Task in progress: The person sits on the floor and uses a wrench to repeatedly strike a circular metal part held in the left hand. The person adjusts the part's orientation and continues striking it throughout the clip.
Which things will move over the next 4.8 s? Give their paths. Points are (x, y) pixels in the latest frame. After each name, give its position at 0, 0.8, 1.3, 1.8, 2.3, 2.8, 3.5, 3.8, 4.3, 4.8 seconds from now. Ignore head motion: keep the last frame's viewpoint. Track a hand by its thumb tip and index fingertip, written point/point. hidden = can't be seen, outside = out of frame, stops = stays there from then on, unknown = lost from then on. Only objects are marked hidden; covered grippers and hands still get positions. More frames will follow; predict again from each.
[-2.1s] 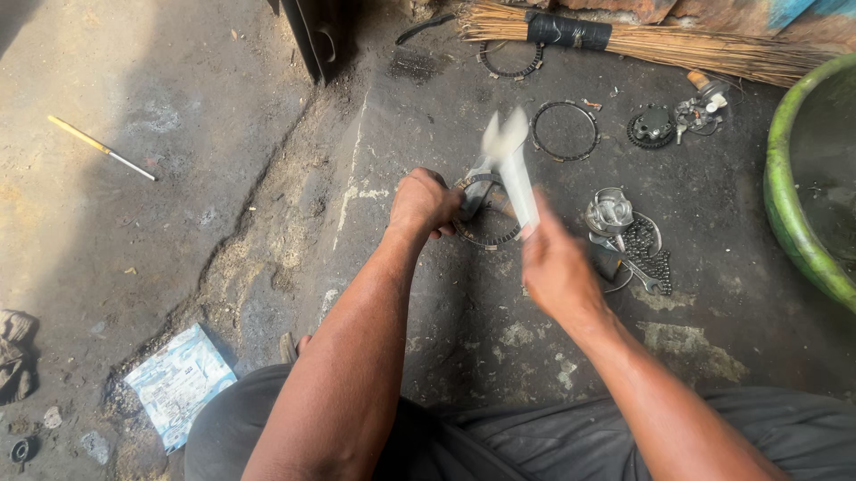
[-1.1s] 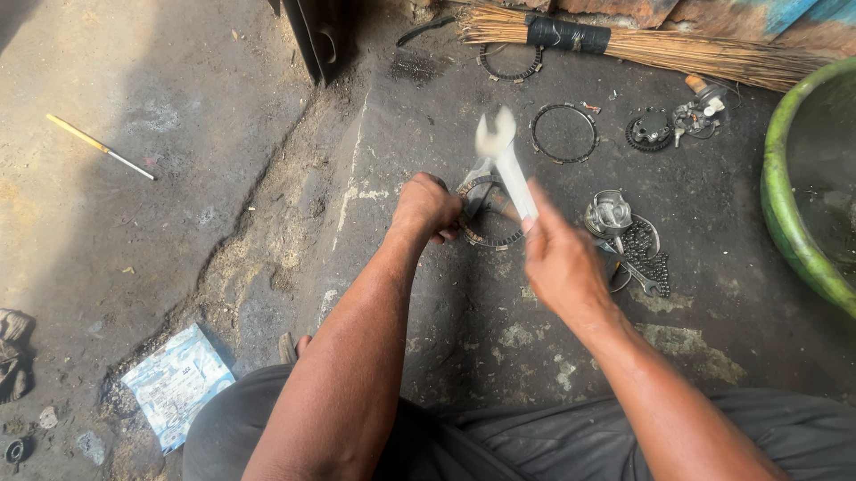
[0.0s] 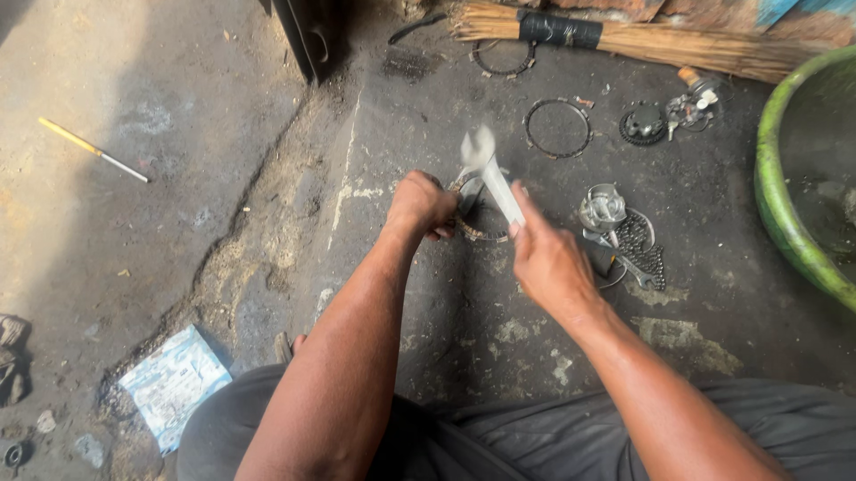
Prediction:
large silver open-end wrench: (499, 190) (505, 165) (523, 150) (497, 187) (504, 172) (501, 181) (498, 198) (506, 174) (507, 174) (496, 203)
left hand: (455, 198)/(450, 215) (449, 201)/(448, 213) (454, 191)/(446, 192) stops
right hand: (517, 231)/(524, 185) (524, 216)/(534, 164) (531, 208)/(547, 158) (519, 234)/(519, 178) (521, 219)/(530, 172) (522, 226)/(530, 183) (513, 234)/(514, 185) (527, 227)/(533, 174) (522, 221)/(529, 173) (510, 236)/(510, 193)

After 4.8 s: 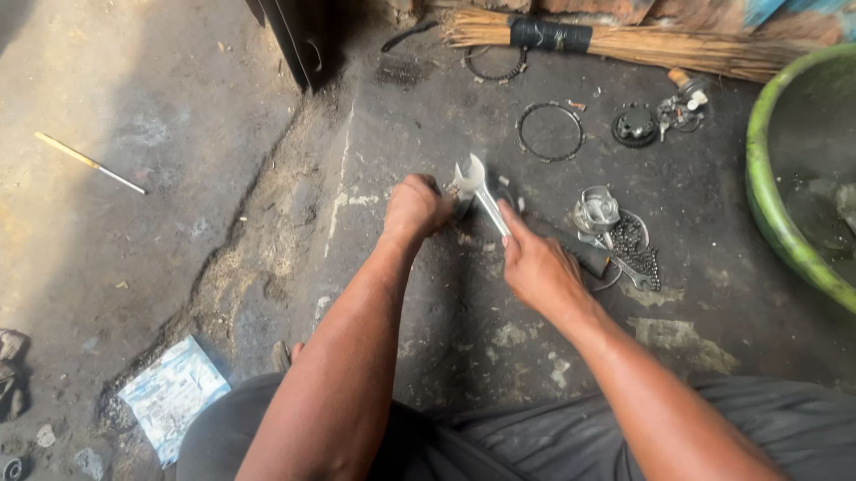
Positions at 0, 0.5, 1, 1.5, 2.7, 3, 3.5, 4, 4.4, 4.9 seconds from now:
large silver open-end wrench: (491, 207) (495, 193) (494, 200) (495, 206) (493, 195) (493, 180) (515, 156) (497, 169) (490, 205) (489, 207)
left hand: (452, 197)/(439, 199) (445, 204)/(444, 190) (452, 206)/(449, 190) (447, 204)/(448, 196) (454, 201)/(447, 182) (456, 199)/(438, 194) (457, 201)/(443, 191) (454, 203)/(448, 184) (456, 206)/(444, 182) (458, 204)/(446, 190)
right hand: (506, 240)/(505, 196) (512, 231)/(513, 188) (513, 236)/(513, 198) (512, 239)/(512, 201) (518, 236)/(514, 202) (510, 226)/(509, 184) (520, 217)/(532, 166) (513, 222)/(520, 169) (508, 248)/(508, 204) (506, 246)/(507, 205)

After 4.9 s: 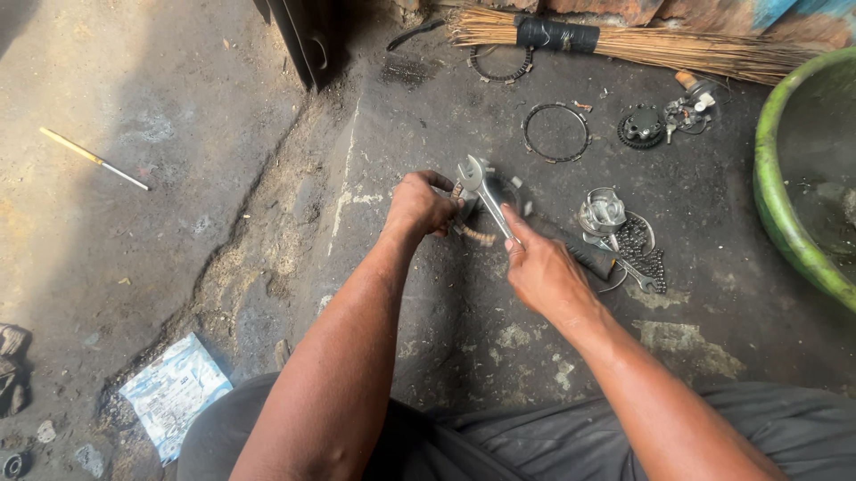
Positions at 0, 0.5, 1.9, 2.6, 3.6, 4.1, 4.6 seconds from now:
large silver open-end wrench: (494, 207) (493, 205) (554, 127) (495, 196) (495, 181) (496, 199) (539, 151)
left hand: (462, 204)/(450, 190) (460, 216)/(442, 188) (463, 211)/(457, 210) (458, 211)/(453, 201) (461, 209)/(457, 211) (460, 210)/(458, 209) (463, 207)/(459, 201)
right hand: (510, 247)/(512, 206) (507, 246)/(513, 208) (550, 188)/(564, 135) (511, 226)/(520, 175) (518, 238)/(519, 188) (510, 237)/(512, 193) (556, 202)/(544, 152)

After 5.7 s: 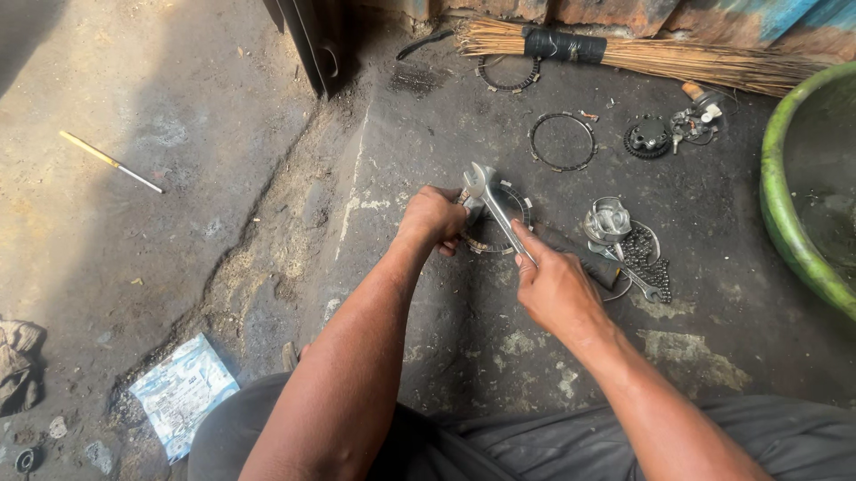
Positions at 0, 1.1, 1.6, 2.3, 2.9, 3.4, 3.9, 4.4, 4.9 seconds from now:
large silver open-end wrench: (500, 216) (503, 206) (518, 171) (503, 205) (507, 187) (505, 197) (503, 216) (510, 177) (523, 179)
left hand: (460, 215)/(461, 190) (464, 210)/(466, 200) (466, 211)/(465, 199) (462, 211)/(467, 202) (466, 208)/(465, 200) (468, 211)/(458, 216) (471, 206)/(465, 203) (471, 208)/(464, 206) (470, 209)/(453, 191)
right hand: (519, 258)/(518, 217) (522, 245)/(524, 213) (537, 231)/(545, 193) (529, 253)/(522, 212) (530, 229)/(536, 195) (529, 229)/(524, 195) (523, 254)/(523, 218) (520, 221)/(525, 186) (538, 224)/(545, 189)

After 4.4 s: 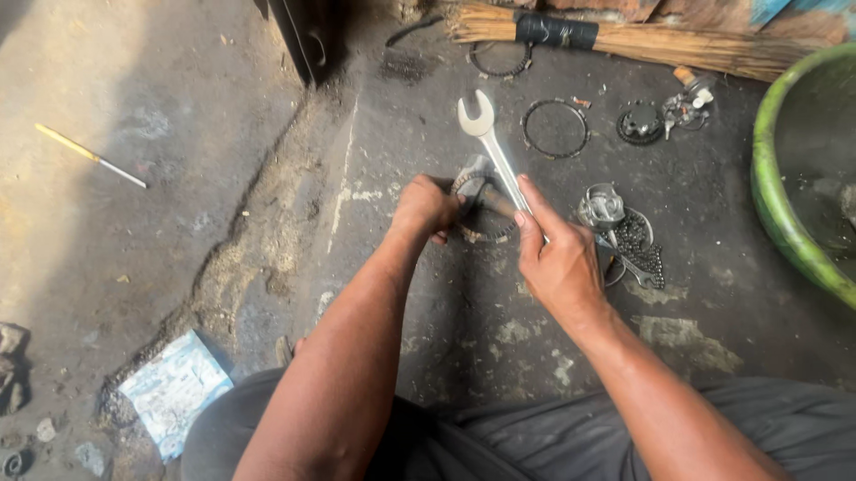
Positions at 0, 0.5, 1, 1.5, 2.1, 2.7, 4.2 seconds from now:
large silver open-end wrench: (503, 166) (516, 167) (505, 171) (497, 186) (499, 193) (501, 195) (499, 172)
left hand: (464, 199)/(457, 197) (463, 200)/(446, 182) (463, 199)/(450, 182) (465, 201)/(459, 184) (453, 189)/(447, 195) (461, 195)/(447, 181) (465, 201)/(460, 196)
right hand: (514, 210)/(519, 175) (532, 213)/(538, 177) (521, 212)/(520, 209) (519, 224)/(523, 212) (519, 227)/(519, 231) (521, 225)/(524, 233) (526, 213)/(526, 183)

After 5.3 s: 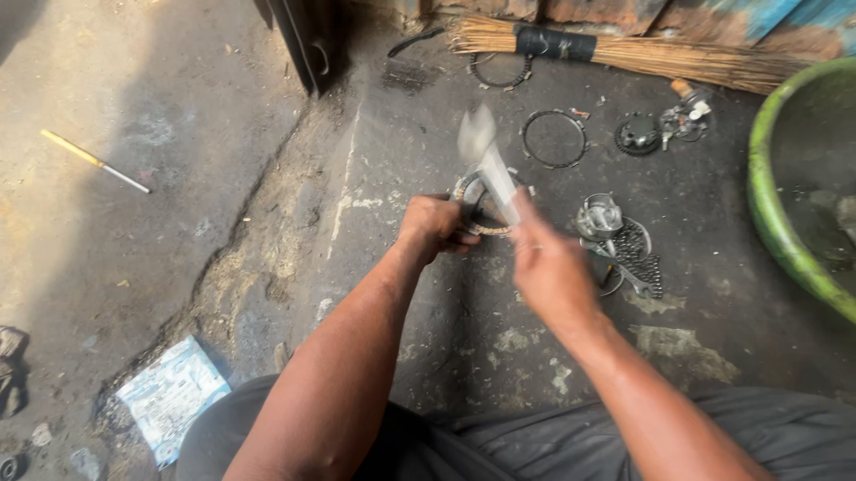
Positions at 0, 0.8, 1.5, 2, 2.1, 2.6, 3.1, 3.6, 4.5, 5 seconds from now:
large silver open-end wrench: (499, 183) (491, 210) (501, 180) (492, 206) (496, 195) (513, 157) (494, 199) (500, 203) (504, 197) (501, 196)
left hand: (465, 208)/(470, 212) (467, 207)/(467, 212) (469, 213)/(473, 216) (465, 209)/(469, 212) (469, 207)/(468, 211) (465, 210)/(469, 213) (467, 210)/(468, 209) (464, 201)/(432, 195) (464, 204)/(445, 189) (469, 208)/(452, 196)
right hand: (516, 233)/(521, 191) (509, 247)/(508, 212) (518, 221)/(518, 182) (506, 235)/(505, 190) (519, 242)/(516, 200) (522, 215)/(535, 170) (513, 234)/(513, 200) (517, 242)/(515, 204) (526, 240)/(524, 205) (524, 242)/(523, 207)

